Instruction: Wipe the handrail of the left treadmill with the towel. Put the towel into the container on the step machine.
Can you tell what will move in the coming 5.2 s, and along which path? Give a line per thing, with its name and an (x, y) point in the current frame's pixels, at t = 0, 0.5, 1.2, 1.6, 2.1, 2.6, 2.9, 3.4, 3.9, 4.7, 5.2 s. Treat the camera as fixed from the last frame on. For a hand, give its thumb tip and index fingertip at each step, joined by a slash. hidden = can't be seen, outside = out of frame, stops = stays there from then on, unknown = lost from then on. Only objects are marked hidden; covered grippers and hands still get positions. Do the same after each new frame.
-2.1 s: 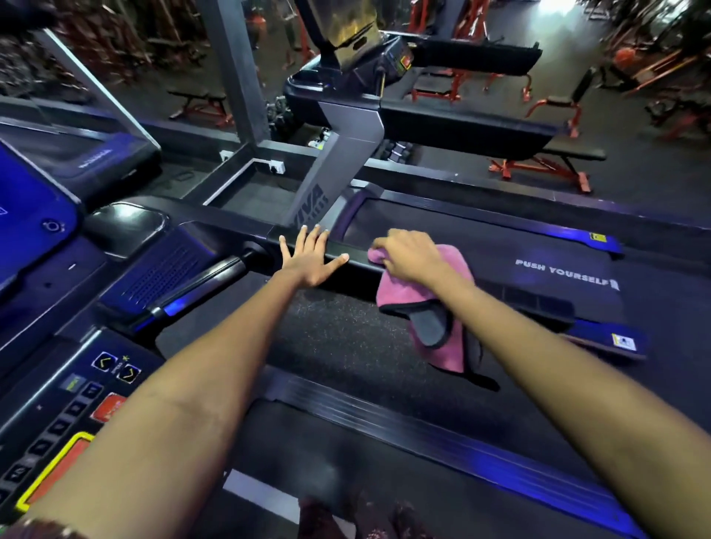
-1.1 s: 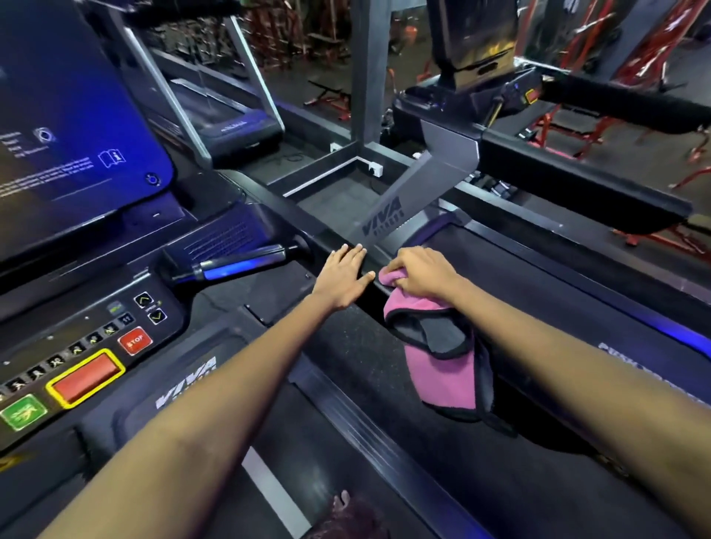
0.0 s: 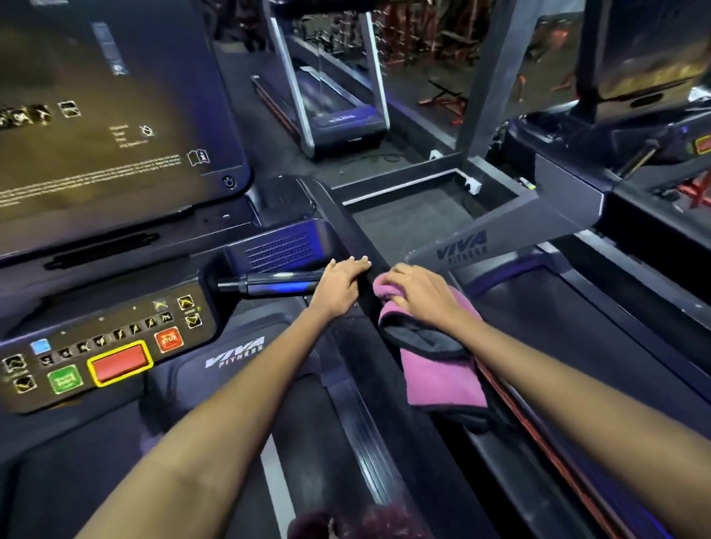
pink towel with black trim: (431, 347) (426, 323) (426, 315) (363, 285) (312, 252) (318, 226) (316, 231) (316, 232) (304, 279) outside hidden
left hand: (349, 280)/(367, 260) (350, 296)/(363, 258) (354, 277)/(351, 269) (331, 216)/(357, 218) (287, 210)/(259, 201) (271, 176)/(260, 198) (260, 188)/(251, 182) (271, 186)/(250, 153) (260, 241)/(241, 196) outside unknown
right hand: (388, 298)/(386, 286) (380, 284)/(373, 270) (376, 275)/(364, 262) (329, 206)/(321, 185) (318, 230)/(336, 226) (328, 204)/(330, 189) (330, 202)/(348, 198) (351, 193)/(361, 202) (333, 275)/(350, 262) outside unknown

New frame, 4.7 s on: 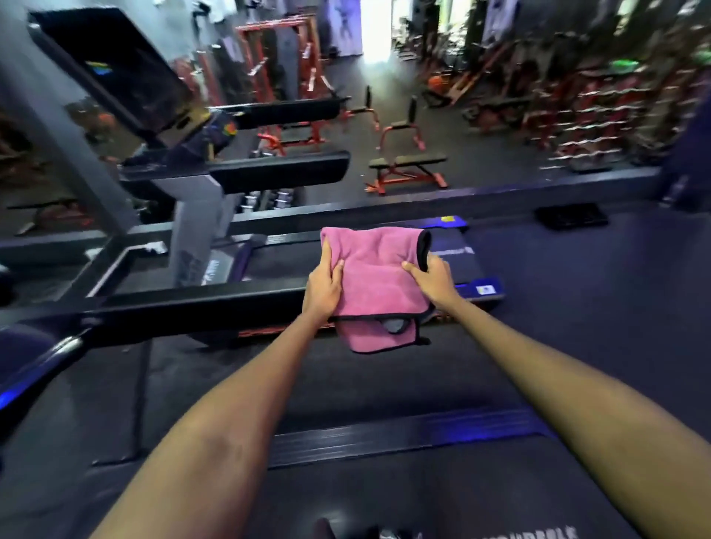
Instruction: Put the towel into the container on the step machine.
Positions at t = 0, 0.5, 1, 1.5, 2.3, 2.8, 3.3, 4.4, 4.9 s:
pink towel with black trim: (375, 283) (639, 334) outside outside outside outside outside hidden hidden
left hand: (343, 258)/(324, 234) (606, 299)/(575, 283) outside outside outside outside outside unknown
right hand: (405, 265)/(412, 264) (698, 331)/(700, 331) outside outside outside outside outside unknown

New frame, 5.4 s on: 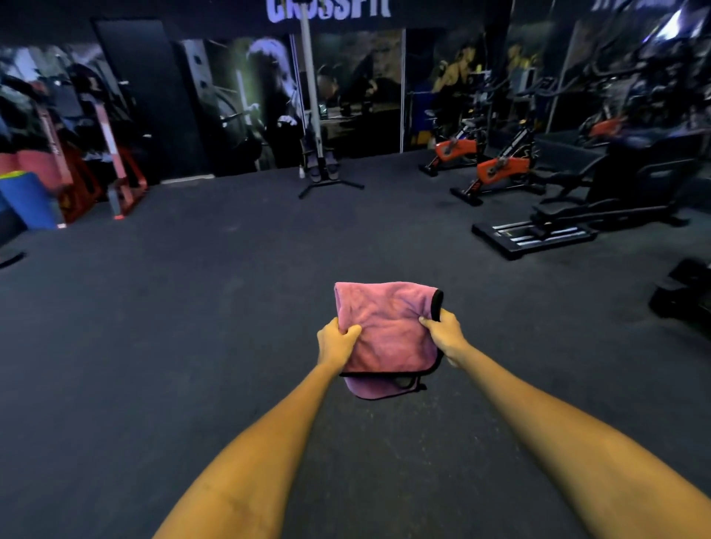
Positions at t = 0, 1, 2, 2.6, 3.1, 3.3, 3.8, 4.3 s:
pink towel with black trim: (387, 336) (477, 238) (619, 210) outside outside outside outside outside
left hand: (356, 329)/(351, 329) (460, 225)/(457, 229) (596, 191)/(595, 192) (693, 191)/(702, 191) outside outside outside outside
right hand: (421, 322)/(421, 312) (505, 235)/(510, 233) (650, 213)/(662, 214) outside outside outside outside outside

